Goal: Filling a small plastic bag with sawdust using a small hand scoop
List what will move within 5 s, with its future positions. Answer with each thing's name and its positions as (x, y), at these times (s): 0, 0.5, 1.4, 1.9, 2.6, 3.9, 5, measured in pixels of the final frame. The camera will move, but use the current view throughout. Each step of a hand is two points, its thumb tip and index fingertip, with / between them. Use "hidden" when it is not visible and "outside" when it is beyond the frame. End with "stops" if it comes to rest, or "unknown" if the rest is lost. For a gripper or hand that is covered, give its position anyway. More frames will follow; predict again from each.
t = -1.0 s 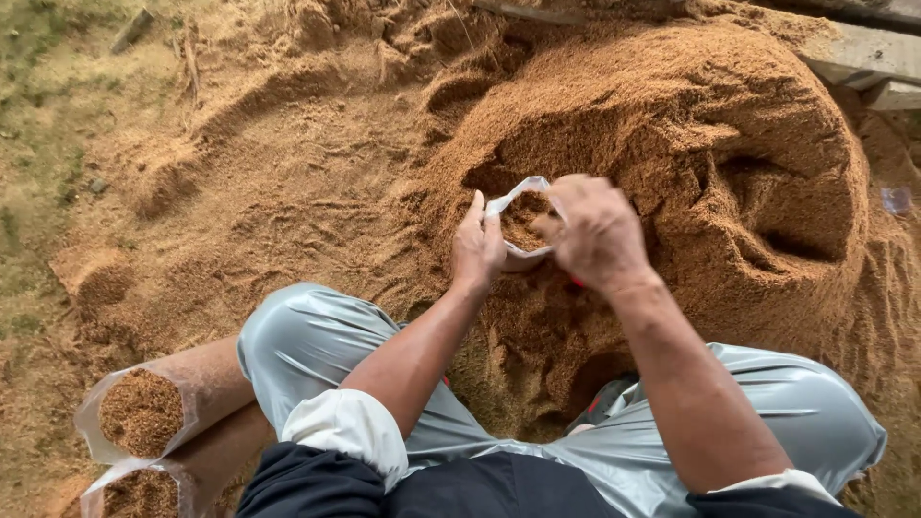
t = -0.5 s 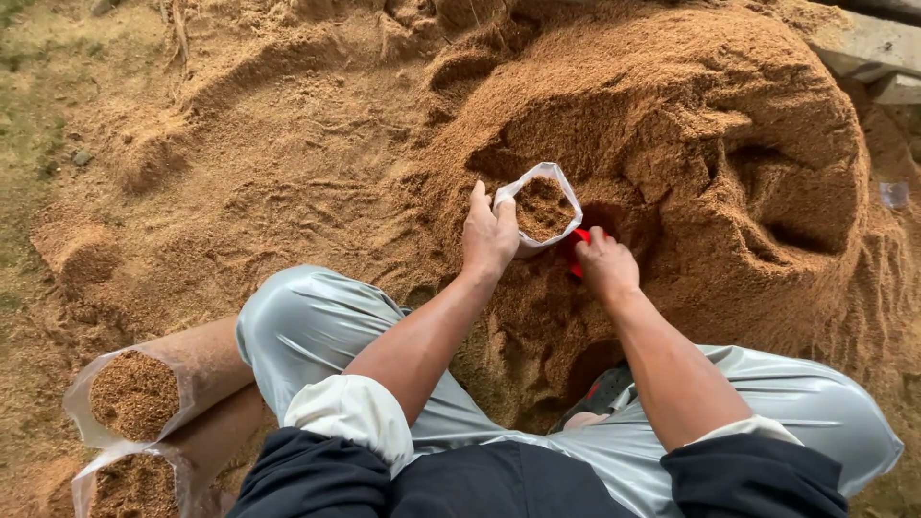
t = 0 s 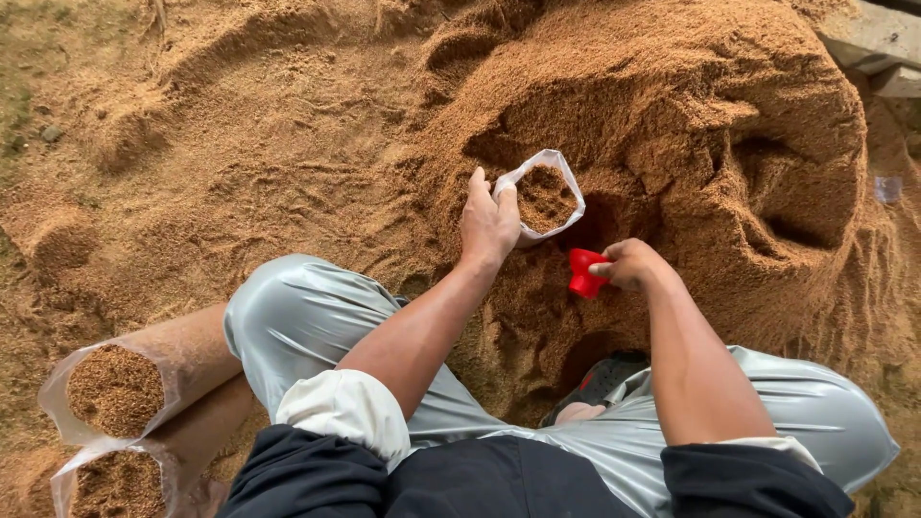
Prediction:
small red hand scoop: (587, 272) (612, 243) (610, 216) (550, 231) (630, 203) hidden hidden
left hand: (508, 191)/(480, 174) (517, 217)/(487, 184) (522, 209)/(521, 178) (525, 214)/(521, 176) (516, 216)/(518, 198) (506, 203)/(511, 208) (515, 211)/(507, 224)
right hand: (594, 271)/(597, 271) (615, 251)/(620, 245) (627, 220)/(630, 218) (553, 211)/(571, 204) (649, 164)/(634, 184) (570, 260)/(545, 200) (549, 255)/(536, 222)

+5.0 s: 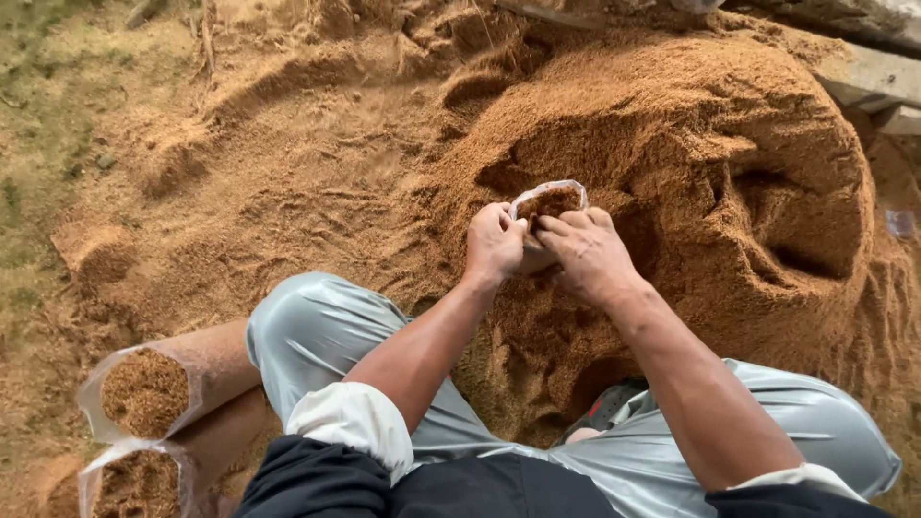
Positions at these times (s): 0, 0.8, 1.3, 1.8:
right hand: (559, 274)/(546, 241) (553, 268)/(551, 268) (562, 280)/(546, 231) (565, 262)/(554, 243)

